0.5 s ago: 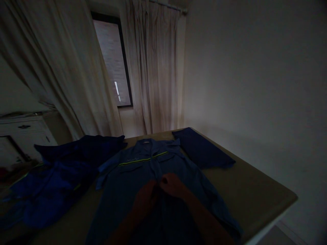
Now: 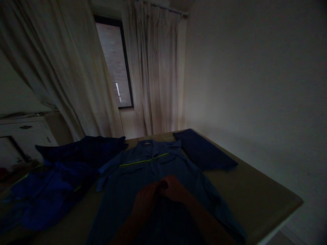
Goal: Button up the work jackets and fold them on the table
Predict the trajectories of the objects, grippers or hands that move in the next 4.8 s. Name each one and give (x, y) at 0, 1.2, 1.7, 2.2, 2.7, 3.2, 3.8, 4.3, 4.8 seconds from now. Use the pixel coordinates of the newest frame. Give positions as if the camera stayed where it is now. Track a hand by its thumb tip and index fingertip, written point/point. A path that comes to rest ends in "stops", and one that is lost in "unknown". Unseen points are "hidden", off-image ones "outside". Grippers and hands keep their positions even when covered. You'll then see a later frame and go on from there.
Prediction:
left hand: (156, 193)/(162, 186) (153, 193)/(157, 194) (153, 194)/(158, 194) (156, 191)/(156, 194) (157, 193)/(157, 191) (155, 191)/(155, 192) (155, 190)/(154, 191) (157, 188)/(155, 189) (157, 190)/(155, 192)
right hand: (160, 191)/(159, 190) (160, 190)/(160, 190) (162, 193)/(160, 190) (161, 192)/(159, 190) (160, 190)/(159, 189) (158, 187)/(157, 188) (158, 187)/(156, 189) (158, 182)/(156, 185) (160, 188)/(157, 187)

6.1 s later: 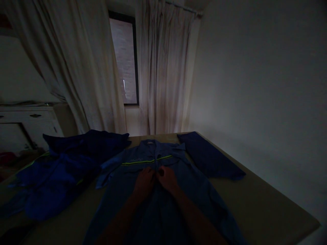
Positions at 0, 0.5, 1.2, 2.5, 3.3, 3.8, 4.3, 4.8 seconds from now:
left hand: (154, 176)/(156, 176) (152, 174)/(154, 174) (151, 174)/(154, 175) (151, 175)/(152, 169) (151, 174)/(149, 172) (152, 174)/(151, 170) (150, 174)/(153, 171) (151, 173)/(153, 172)

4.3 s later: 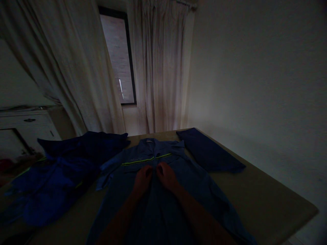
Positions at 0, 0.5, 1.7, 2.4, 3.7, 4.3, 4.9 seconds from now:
grey-blue work jacket with yellow stripe: (156, 185) (156, 185) (156, 186) (157, 186) (159, 197) (161, 196) (158, 182)
left hand: (151, 172)/(154, 169) (151, 172)/(153, 171) (152, 170)/(151, 166) (153, 172)/(155, 174) (165, 243)/(169, 221) (172, 195)/(171, 188) (153, 157)/(154, 159)
right hand: (157, 169)/(156, 169) (157, 171)/(155, 170) (156, 170)/(153, 173) (158, 169)/(157, 170) outside/(247, 229) (230, 195)/(228, 194) (192, 144)/(190, 145)

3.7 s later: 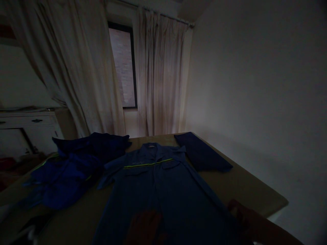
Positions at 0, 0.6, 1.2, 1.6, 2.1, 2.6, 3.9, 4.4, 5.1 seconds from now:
grey-blue work jacket with yellow stripe: (158, 190) (159, 189) (157, 180) (156, 180) (155, 184) (152, 184) (161, 189) (161, 189) (162, 186)
left hand: (162, 226)/(165, 210) (168, 188)/(168, 183) (153, 157)/(153, 159) (155, 156)/(154, 160) (148, 156)/(150, 155) unknown
right hand: (242, 233)/(229, 215) (217, 189)/(216, 189) (188, 147)/(186, 147) (201, 143)/(200, 145) (197, 148)/(193, 144) (166, 151)/(164, 146) (135, 178)/(131, 172) (137, 177)/(133, 172) (138, 174)/(133, 170)

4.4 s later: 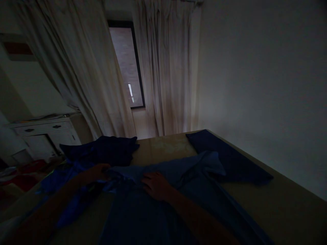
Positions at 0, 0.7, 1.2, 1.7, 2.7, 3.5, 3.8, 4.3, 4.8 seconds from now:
grey-blue work jacket with yellow stripe: (173, 203) (174, 202) (177, 204) (177, 202) (178, 204) (180, 201) (178, 201) (178, 198) (172, 203)
left hand: (112, 172)/(110, 172) (135, 160)/(137, 151) (121, 194)/(128, 185) (137, 175)/(140, 173) (118, 204)/(125, 196) (153, 184)/(152, 173) (153, 185)/(153, 173) (157, 187)/(168, 180) (190, 191)/(190, 182)
right hand: (143, 188)/(139, 181) (145, 184)/(140, 179) (147, 177)/(146, 173) (147, 180)/(148, 182) (149, 188)/(159, 191) (181, 150)/(181, 147) (209, 154)/(220, 151) unknown

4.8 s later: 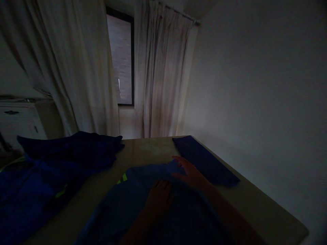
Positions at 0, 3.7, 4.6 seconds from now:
grey-blue work jacket with yellow stripe: (156, 206) (150, 189) (147, 228)
right hand: (173, 175)/(172, 157) (208, 157)/(201, 160) (194, 204)/(192, 185)

